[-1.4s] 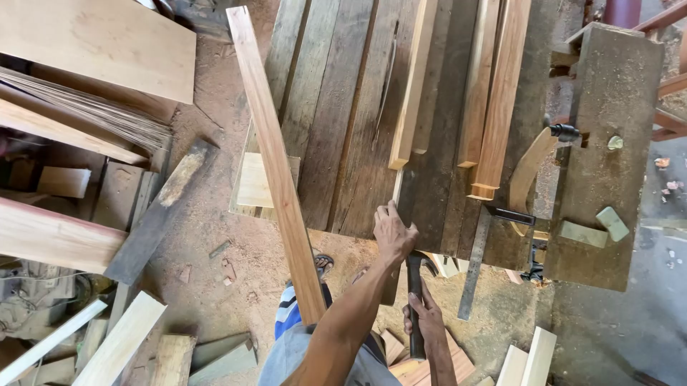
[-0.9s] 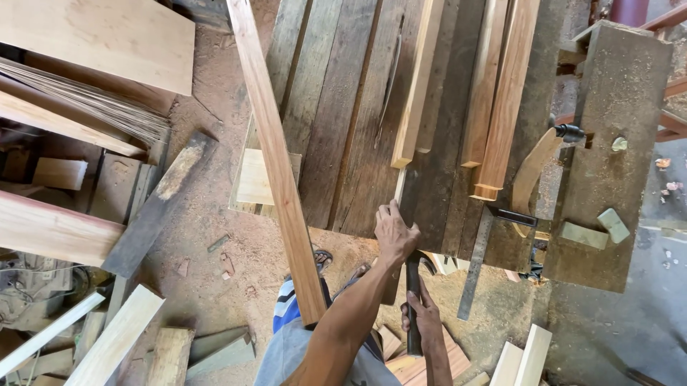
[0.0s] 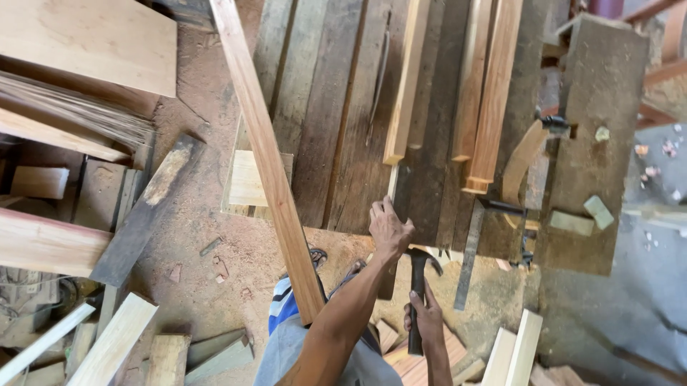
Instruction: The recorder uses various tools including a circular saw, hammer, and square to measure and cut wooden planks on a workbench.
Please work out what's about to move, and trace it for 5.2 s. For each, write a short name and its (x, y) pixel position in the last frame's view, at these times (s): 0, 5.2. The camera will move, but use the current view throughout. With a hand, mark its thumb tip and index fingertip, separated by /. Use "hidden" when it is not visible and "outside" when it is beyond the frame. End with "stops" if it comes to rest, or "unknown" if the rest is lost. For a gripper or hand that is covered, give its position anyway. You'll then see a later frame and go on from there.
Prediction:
long reddish wooden plank: (268, 161) (367, 229)
black claw hammer: (418, 295) (437, 248)
left hand: (409, 220)/(388, 198) (378, 160)/(372, 153)

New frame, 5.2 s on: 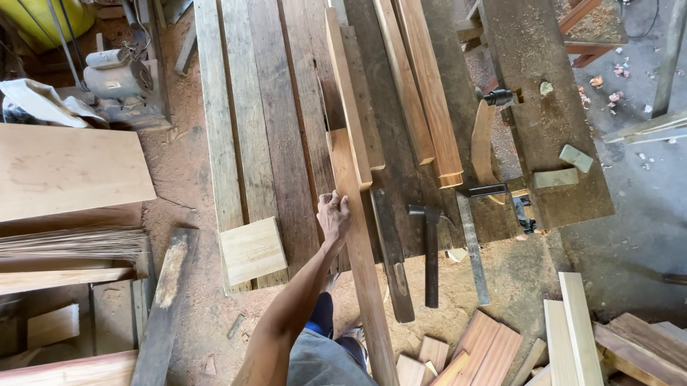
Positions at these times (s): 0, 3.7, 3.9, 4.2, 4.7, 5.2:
long reddish wooden plank: (362, 263) (361, 242) (360, 239) (362, 234) (359, 227) (359, 218)
left hand: (346, 198)/(338, 193) (346, 187)/(336, 182) (351, 209)/(339, 202) (353, 220)/(342, 214) (351, 210)/(341, 205) (350, 201)/(341, 195)

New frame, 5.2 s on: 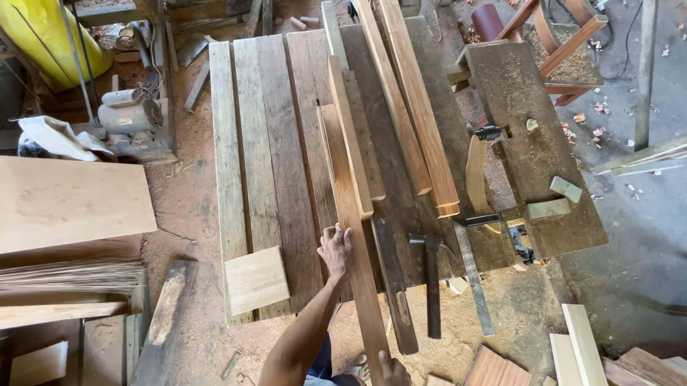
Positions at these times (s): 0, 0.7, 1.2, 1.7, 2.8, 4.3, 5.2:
long reddish wooden plank: (357, 247) (357, 250) (349, 250) (350, 240) (353, 224) (343, 209) (341, 200)
left hand: (349, 229)/(340, 224) (347, 223)/(338, 217) (349, 253)/(340, 247) (348, 246)/(340, 241) (347, 228)/(338, 224) (343, 236)/(337, 234) (342, 224)/(336, 223)
right hand: (383, 348)/(385, 364) (381, 373)/(381, 377) outside (381, 376)/outside (384, 353)/(379, 373) (373, 328)/(369, 354) (369, 314)/(363, 340)

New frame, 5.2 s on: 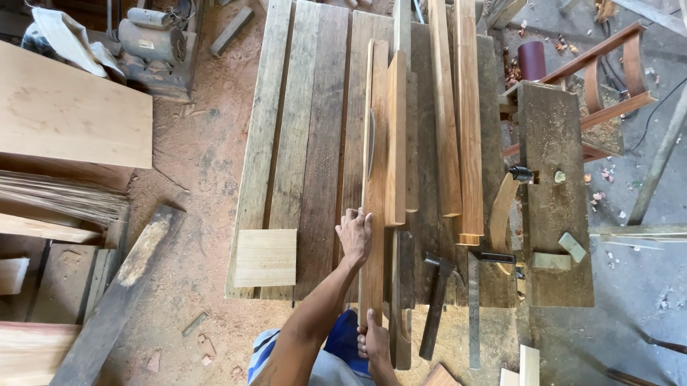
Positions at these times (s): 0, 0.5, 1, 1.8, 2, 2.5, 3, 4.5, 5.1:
long reddish wooden plank: (375, 188) (376, 180) (374, 174) (374, 160) (378, 169) (379, 171) (378, 198) (380, 162) (381, 154)
curved wooden push stick: (501, 212) (501, 212) (501, 212) (501, 208) (499, 205) (554, 165) (391, 353) (389, 330) (390, 322)
left hand: (370, 213)/(362, 210) (369, 232)/(361, 229) (369, 227)/(361, 223) (370, 224)/(365, 218) (372, 221)/(366, 216) (371, 223)/(364, 217) (372, 221)/(364, 216) (374, 238)/(367, 233) (374, 230)/(367, 224)
right hand: (373, 308)/(361, 332) (374, 298)/(363, 320) (373, 292)/(363, 315) (482, 242)/(504, 236) (492, 237)/(502, 232) (527, 210)/(536, 206) outside/(393, 385) (388, 373)/(399, 365) (389, 364)/(402, 354)

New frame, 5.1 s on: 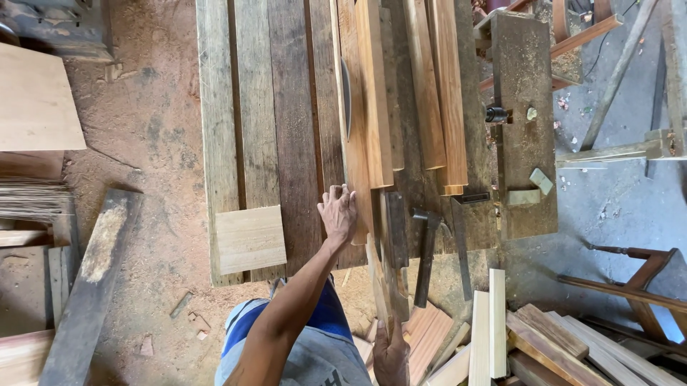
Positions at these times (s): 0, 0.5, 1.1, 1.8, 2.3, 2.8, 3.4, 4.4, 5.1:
long reddish wooden plank: (354, 107) (353, 100) (353, 92) (348, 74) (351, 69) (347, 65) (347, 56) (348, 48) (353, 43)
curved wooden push stick: (379, 284) (377, 274) (376, 267) (373, 256) (373, 249) (373, 241) (373, 229) (368, 213) (374, 199)
left hand: (354, 193)/(345, 186) (351, 182)/(343, 177) (353, 194)/(344, 177) (350, 219)/(352, 197) (349, 213)/(354, 191) (349, 204)/(352, 185) (344, 185)/(353, 182) (340, 178)/(351, 179) (271, 130)/(279, 112)
right hand: (381, 323)/(392, 310) (380, 310)/(388, 299) (379, 300)/(385, 291) (377, 288)/(384, 280) (377, 283)/(387, 272) (376, 272)/(383, 263) (374, 260)/(385, 249) (368, 243)/(378, 216) (375, 228)/(382, 203)

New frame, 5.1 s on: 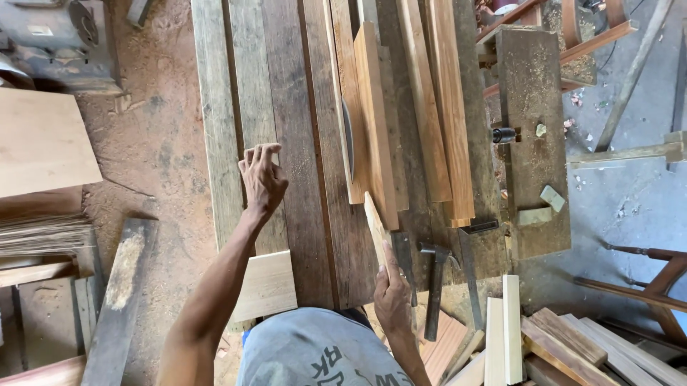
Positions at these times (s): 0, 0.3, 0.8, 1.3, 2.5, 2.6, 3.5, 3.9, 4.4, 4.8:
long reddish wooden plank: (348, 80) (347, 71) (344, 72) (346, 30) outside outside (63, 221) (115, 230) (161, 203) (128, 223)
curved wooden push stick: (379, 238) (376, 226) (374, 212) (377, 169) hidden hidden (275, 290) (281, 274) (299, 273) (301, 275)
thin wooden offcut strip: hidden hidden (336, 77) (336, 77) (286, 98) (249, 110) (137, 335) hidden hidden hidden
left hand: (271, 169)/(278, 151) (277, 146)/(283, 125) (283, 136)/(290, 112) (287, 111)/(292, 91) outside (276, 2)/(267, 8) (54, 280)/(88, 273) (106, 288)/(148, 275) (139, 240)/(170, 214) (107, 261)/(170, 228)
right hand: (382, 268)/(388, 242) (381, 257)/(386, 231) (378, 245)/(384, 220) (383, 194)/(389, 169) unknown

